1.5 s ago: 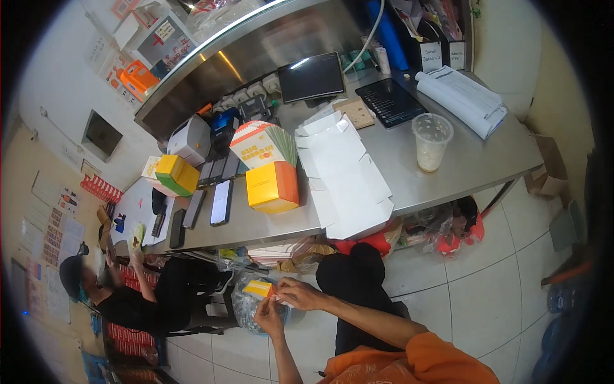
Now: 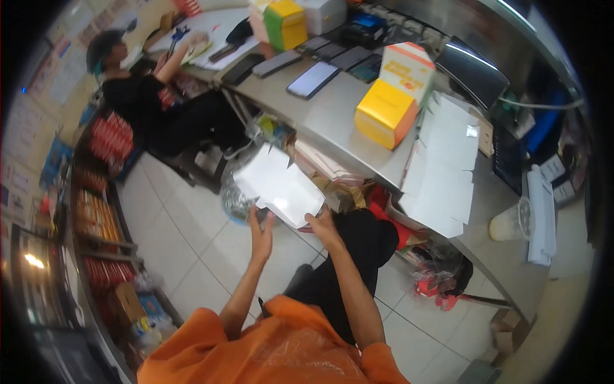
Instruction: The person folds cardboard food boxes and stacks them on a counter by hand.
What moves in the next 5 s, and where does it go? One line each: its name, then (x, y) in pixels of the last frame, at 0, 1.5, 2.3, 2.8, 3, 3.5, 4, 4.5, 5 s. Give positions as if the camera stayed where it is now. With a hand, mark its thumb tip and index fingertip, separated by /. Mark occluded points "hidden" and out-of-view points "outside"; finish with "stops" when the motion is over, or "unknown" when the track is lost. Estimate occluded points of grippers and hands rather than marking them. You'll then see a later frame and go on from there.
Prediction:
printed yellow, orange and green cardboard food box: (279, 186) (292, 217) (298, 212) (317, 207) (319, 204) (318, 205) (313, 205) (283, 207) (281, 206)
left hand: (272, 217)/(250, 205) (275, 225)/(274, 226) (282, 228)/(282, 230) (287, 216)/(285, 218) (292, 214)/(291, 216) (289, 213)/(290, 214) (286, 215)/(285, 211) (270, 210)/(265, 209) (281, 198)/(286, 200)
right hand: (306, 214)/(309, 204) (280, 226)/(283, 226) (287, 218)/(287, 215) (290, 215)/(291, 206) (297, 211)/(302, 202) (294, 212)/(298, 204) (288, 218)/(291, 206) (302, 209)/(307, 194) (296, 216)/(295, 209)

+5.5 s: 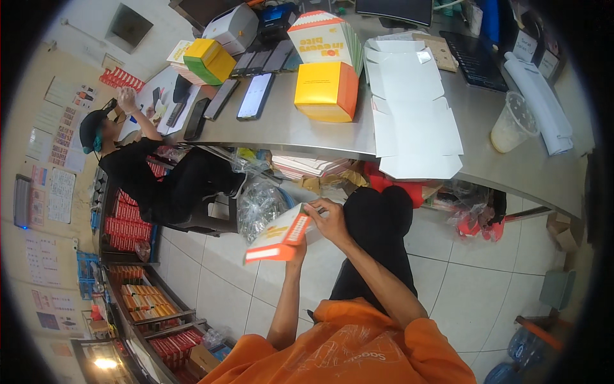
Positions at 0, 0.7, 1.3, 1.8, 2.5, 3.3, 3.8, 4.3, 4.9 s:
printed yellow, orange and green cardboard food box: (280, 235) (274, 238) (267, 235) (276, 226) (298, 231) (315, 225) (301, 214) (299, 205) (309, 195)
left hand: (300, 223)/(295, 217) (291, 228)/(284, 216) (282, 235)/(276, 224) (305, 232)/(298, 221) (279, 230)/(277, 227) (296, 217)/(297, 221) (298, 219)/(301, 221) (305, 218)/(303, 219) (307, 215)/(304, 217)
right hand: (309, 208)/(309, 205) (300, 215)/(300, 211) (299, 222)/(297, 217) (303, 222)/(309, 218) (300, 214)/(308, 227) (303, 212)/(301, 207) (303, 215)/(301, 213) (307, 214)/(306, 208) (312, 210)/(311, 205)

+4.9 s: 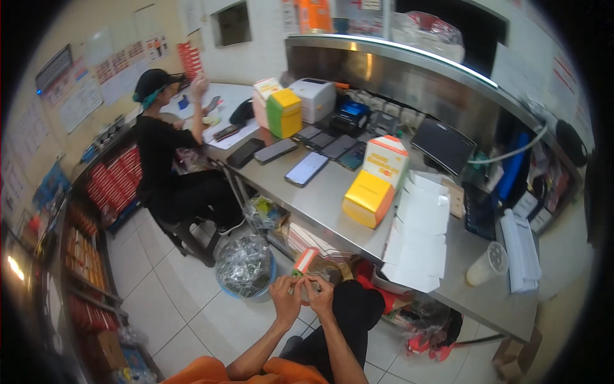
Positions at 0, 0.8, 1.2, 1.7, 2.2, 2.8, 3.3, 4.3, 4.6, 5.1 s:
printed yellow, orange and green cardboard food box: (310, 268) (307, 268) (300, 283) (286, 294) (286, 294) (287, 286) (288, 287) (298, 286) (287, 299) (301, 293)
left hand: (302, 282)/(299, 283) (301, 277)/(296, 276) (285, 274)/(281, 266) (266, 264)/(265, 266) (281, 265)/(285, 270) (288, 279)/(290, 277) (291, 278)/(290, 275) (293, 282)/(296, 277) (275, 271)/(277, 269) (281, 269)/(278, 264)
right hand: (306, 280)/(306, 276) (306, 280)/(304, 275) (298, 285)/(304, 269) (307, 275)/(309, 273) (304, 279)/(302, 275) (302, 279)/(303, 275) (299, 282)/(299, 274) (300, 281)/(302, 274) (299, 279)/(303, 274) (307, 282)/(320, 265)

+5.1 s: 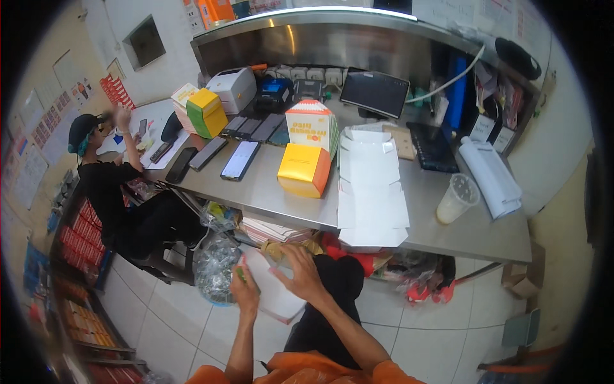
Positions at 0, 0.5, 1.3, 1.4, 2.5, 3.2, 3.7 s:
printed yellow, orange and green cardboard food box: (272, 283) (270, 238) (309, 138) (311, 140) (303, 147) stops
black smartphone: (181, 165) (181, 165) (181, 165) (181, 165) (181, 165) (176, 159) (170, 177)
left hand: (246, 266)/(243, 261) (252, 250)/(237, 231) (308, 140)/(294, 125) (305, 136)/(291, 121) (204, 147)/(200, 146) (179, 167)/(164, 169) (174, 180)/(174, 186)
right hand: (272, 271)/(279, 250) (278, 263)/(282, 256) (317, 140)/(324, 128) (312, 142)/(321, 127) (302, 237)/(305, 219) (261, 243)/(251, 207) (259, 237)/(253, 207)

